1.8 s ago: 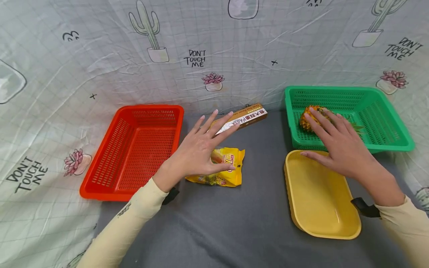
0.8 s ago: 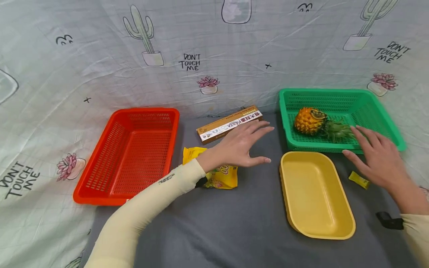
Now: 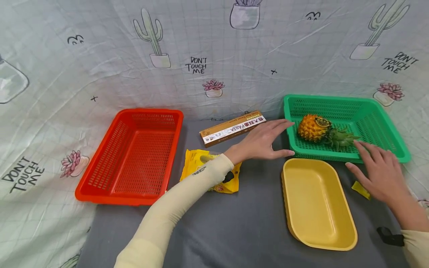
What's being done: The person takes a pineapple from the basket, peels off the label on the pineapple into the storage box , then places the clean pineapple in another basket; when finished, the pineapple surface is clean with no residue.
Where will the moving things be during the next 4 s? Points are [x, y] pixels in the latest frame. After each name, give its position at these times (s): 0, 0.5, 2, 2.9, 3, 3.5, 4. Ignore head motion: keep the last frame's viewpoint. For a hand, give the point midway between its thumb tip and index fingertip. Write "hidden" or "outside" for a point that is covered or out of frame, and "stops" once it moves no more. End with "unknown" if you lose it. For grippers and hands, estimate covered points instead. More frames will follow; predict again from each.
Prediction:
left hand: [292, 140] [304, 137] [324, 127] [321, 129] stops

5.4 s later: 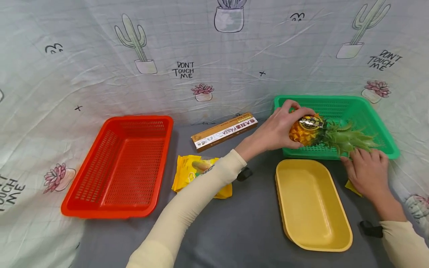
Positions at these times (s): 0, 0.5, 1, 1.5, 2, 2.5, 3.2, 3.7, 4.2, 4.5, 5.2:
small pineapple with green crown: [315, 133] [300, 136] [288, 150] [275, 157] [256, 173] [246, 187] [240, 209] [236, 213] stops
black and gold sticker label: [310, 123] [295, 126] [283, 140] [270, 148] [250, 167] [242, 181] [236, 202] [231, 205] [227, 207] stops
left hand: [309, 131] [294, 134] [281, 146] [269, 155] [250, 173] [242, 187] [236, 209] [233, 213] stops

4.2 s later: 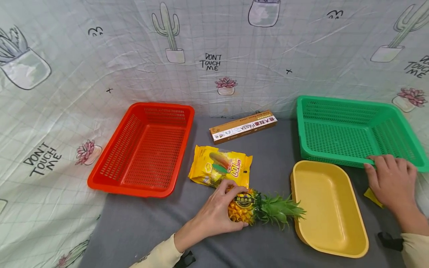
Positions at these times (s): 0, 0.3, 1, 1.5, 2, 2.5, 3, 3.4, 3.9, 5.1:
right hand: [372, 161] [372, 162] [372, 161] [372, 162] [369, 160] [366, 159] [360, 157] [348, 156] [341, 159] [278, 179]

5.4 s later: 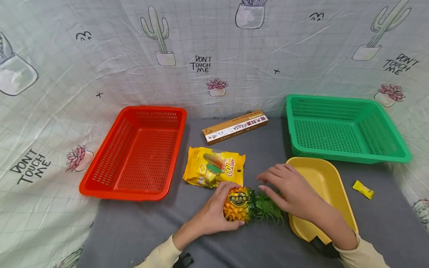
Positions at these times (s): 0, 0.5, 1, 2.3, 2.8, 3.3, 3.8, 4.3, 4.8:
black and gold sticker label: [239, 199] [239, 199] [240, 199] [239, 199] [239, 200] [240, 201] [251, 191] [281, 171] [301, 169]
right hand: [258, 186] [250, 193] [248, 196] [246, 198] [247, 197] [246, 199] [260, 191] [291, 174] [309, 172]

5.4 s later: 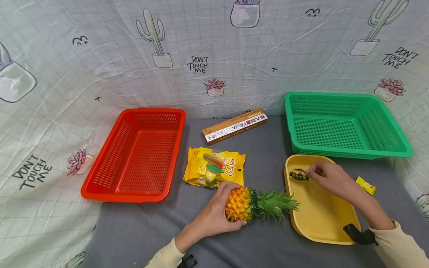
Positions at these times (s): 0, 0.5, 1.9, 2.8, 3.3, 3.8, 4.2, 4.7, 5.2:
right hand: [306, 175] [304, 177] [305, 178] [303, 179] [301, 177] [282, 178] [256, 190] [245, 204] [247, 204]

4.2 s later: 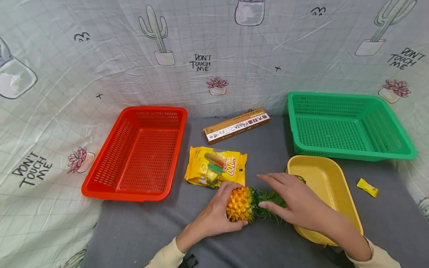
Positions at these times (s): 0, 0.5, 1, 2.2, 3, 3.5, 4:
left hand: [245, 205] [245, 205] [244, 205] [235, 204] [153, 186] [144, 193] [144, 192]
right hand: [258, 191] [247, 205] [248, 205] [247, 207] stops

